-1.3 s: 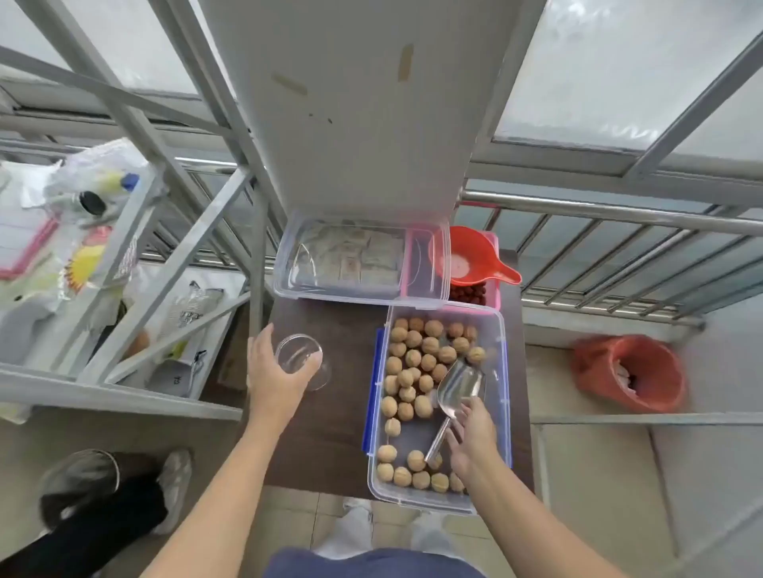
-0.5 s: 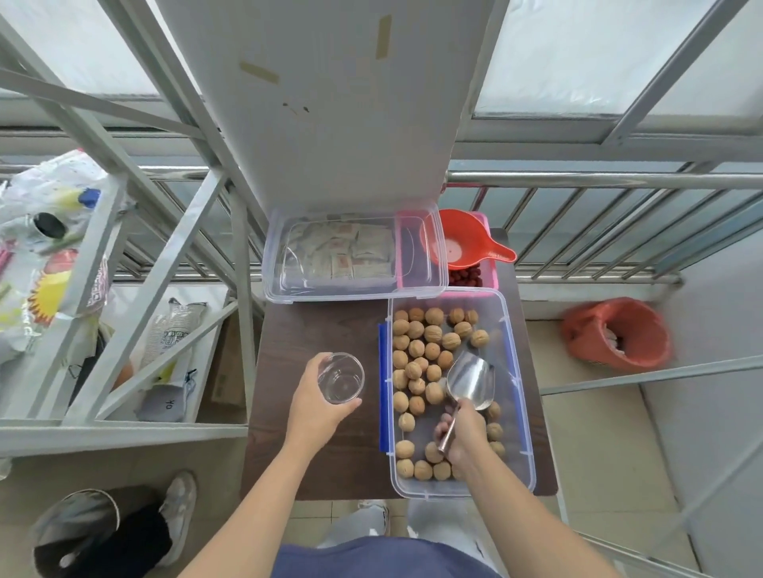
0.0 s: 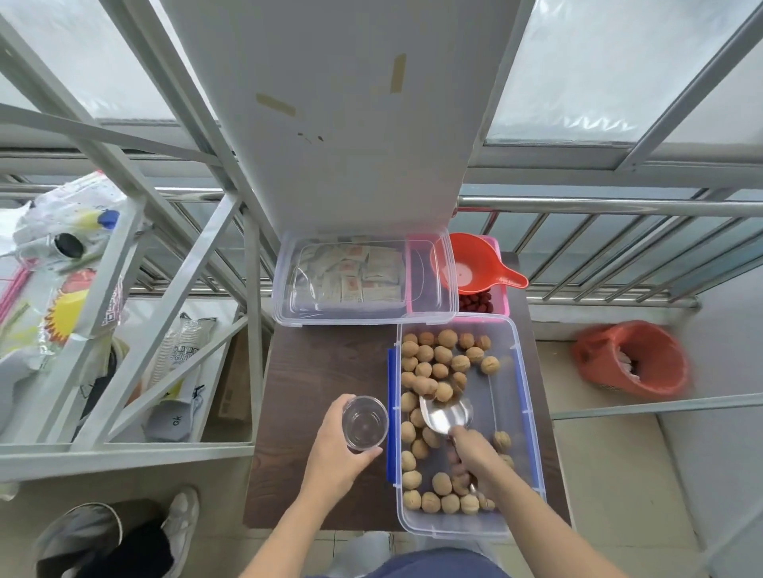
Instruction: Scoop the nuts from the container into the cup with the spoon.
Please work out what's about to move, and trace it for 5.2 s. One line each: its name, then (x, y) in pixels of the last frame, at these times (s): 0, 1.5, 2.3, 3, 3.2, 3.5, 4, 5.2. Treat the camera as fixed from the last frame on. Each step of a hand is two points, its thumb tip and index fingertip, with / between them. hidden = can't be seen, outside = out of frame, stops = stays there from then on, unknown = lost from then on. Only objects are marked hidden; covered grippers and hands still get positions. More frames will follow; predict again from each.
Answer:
clear plastic cup: (365, 422) (382, 408) (377, 406) (380, 410) (378, 409) (378, 407) (378, 399) (375, 415)
metal scoop: (447, 416) (492, 445) (441, 410) (452, 439) (478, 430) (479, 419) (467, 385) (477, 432)
left hand: (383, 451)/(361, 399) (398, 435)/(381, 378) (391, 437)/(373, 379) (392, 440)/(379, 381) (389, 439)/(373, 381) (391, 436)/(372, 377) (392, 426)/(373, 368) (390, 447)/(371, 385)
right hand: (455, 430)/(449, 448) (515, 452)/(527, 480) (462, 438)/(453, 456) (490, 449)/(511, 477) (503, 450)/(508, 485) (486, 437)/(476, 455) (474, 407)/(463, 425) (507, 447)/(517, 468)

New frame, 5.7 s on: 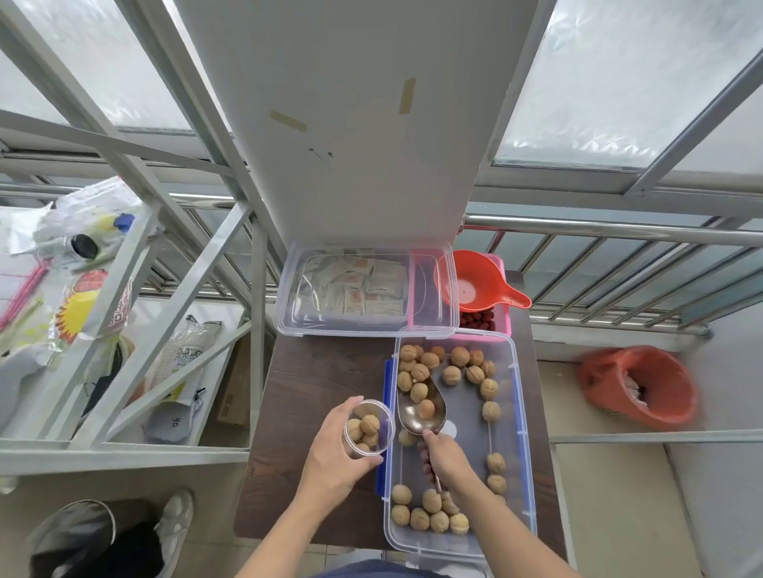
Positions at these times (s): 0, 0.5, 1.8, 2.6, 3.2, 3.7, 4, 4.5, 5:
clear plastic cup: (368, 429) (368, 432) (369, 434) (364, 439) (367, 435) (359, 434) (363, 429) (361, 432) (356, 444)
metal scoop: (422, 410) (443, 422) (482, 476) (430, 490) (461, 450) (405, 435) (420, 429) (449, 467) (430, 495)
left hand: (381, 461)/(364, 398) (382, 465)/(363, 402) (377, 467)/(368, 404) (372, 473)/(361, 408) (376, 467)/(365, 404) (377, 465)/(368, 402) (377, 463)/(364, 399) (375, 468)/(359, 404) (367, 482)/(353, 416)
right hand: (429, 433)/(420, 451) (462, 458)/(452, 472) (509, 471)/(515, 462) (462, 493)/(480, 510) (503, 461)/(513, 488) (444, 437)/(459, 454) (455, 432)/(470, 454) (482, 472)/(484, 482) (451, 474)/(470, 481)

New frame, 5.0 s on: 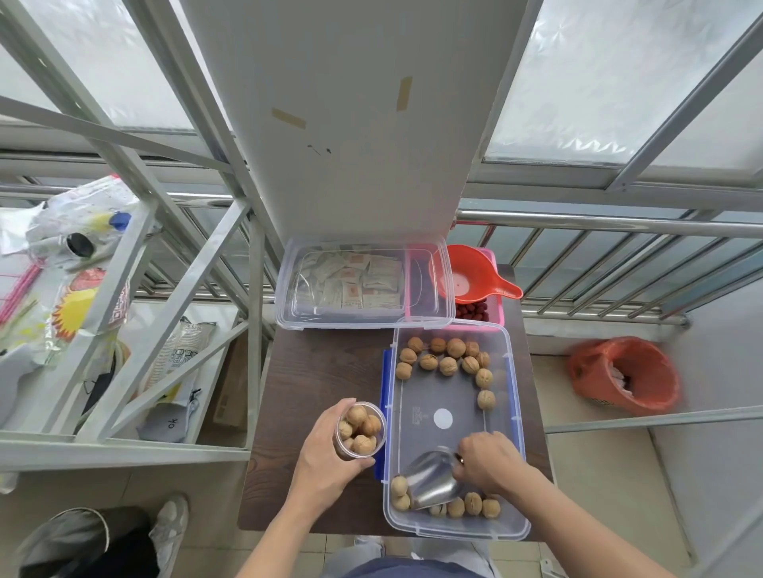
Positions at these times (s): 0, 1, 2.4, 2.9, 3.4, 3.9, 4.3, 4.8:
clear plastic cup: (360, 430) (362, 429) (362, 413) (363, 409) (362, 413) (358, 417) (361, 418) (383, 388)
metal scoop: (433, 478) (438, 433) (451, 434) (475, 392) (474, 407) (408, 415) (409, 408) (429, 369)
left hand: (372, 466)/(357, 403) (375, 464)/(361, 401) (379, 444)/(359, 384) (378, 438)/(359, 379) (377, 443)/(358, 384) (380, 443)/(360, 388) (381, 443)/(359, 388) (402, 410)/(384, 352)
right hand: (453, 457)/(471, 464) (479, 435)/(501, 446) (453, 454)/(447, 463) (472, 407)/(459, 420) (476, 437)/(466, 456) (432, 432)/(432, 467) (433, 421)/(445, 444) (457, 390)/(478, 420)

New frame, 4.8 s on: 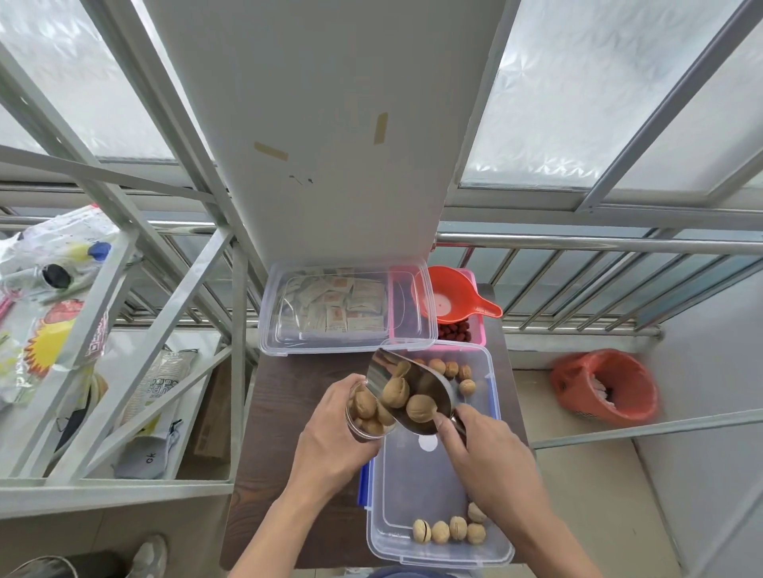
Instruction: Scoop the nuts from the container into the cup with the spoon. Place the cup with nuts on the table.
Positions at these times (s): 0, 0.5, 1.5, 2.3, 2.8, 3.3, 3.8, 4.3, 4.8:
clear plastic cup: (368, 414) (424, 405) (414, 409) (417, 413) (426, 412) (432, 415) (423, 420) (366, 402) (324, 426)
metal scoop: (412, 392) (464, 377) (438, 382) (439, 387) (452, 370) (444, 375) (430, 380) (436, 432) (417, 431)
left hand: (387, 434)/(368, 377) (440, 434)/(436, 378) (430, 437)/(418, 386) (437, 438)/(425, 387) (442, 439)/(430, 375) (451, 445)/(430, 381) (443, 449)/(426, 398) (392, 435)/(362, 369) (348, 450)/(323, 407)
right hand: (440, 413)/(461, 441) (494, 408)/(503, 417) (473, 414)/(483, 382) (461, 421)/(474, 370) (472, 408)/(484, 368) (476, 412)/(493, 359) (459, 417)/(478, 362) (454, 459)/(449, 474) (425, 462)/(433, 447)

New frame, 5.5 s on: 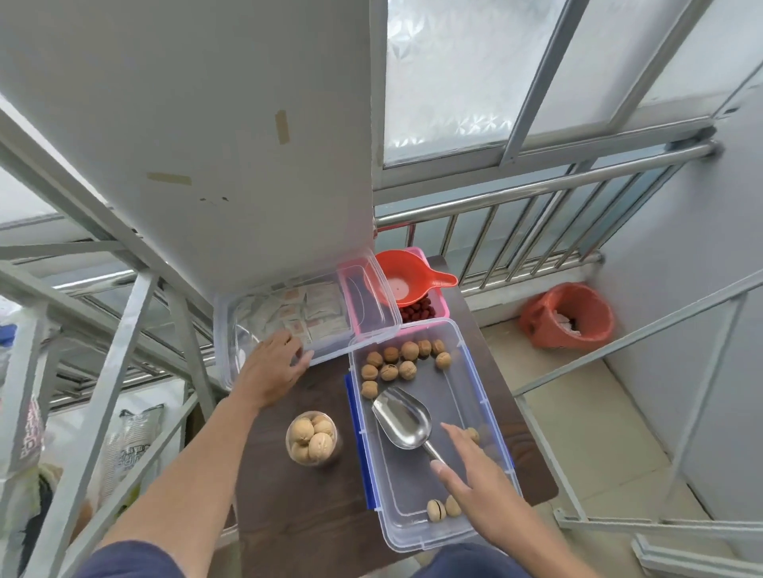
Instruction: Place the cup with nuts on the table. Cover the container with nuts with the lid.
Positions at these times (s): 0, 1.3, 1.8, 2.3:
clear plastic lid: (308, 319) (440, 428) stops
left hand: (306, 354)/(295, 362) (382, 456)/(361, 437) (381, 448)/(355, 428) (390, 448)/(352, 444)
right hand: (435, 459)/(441, 420) (480, 410)/(481, 373) (478, 407)/(479, 373) (477, 408)/(492, 386)

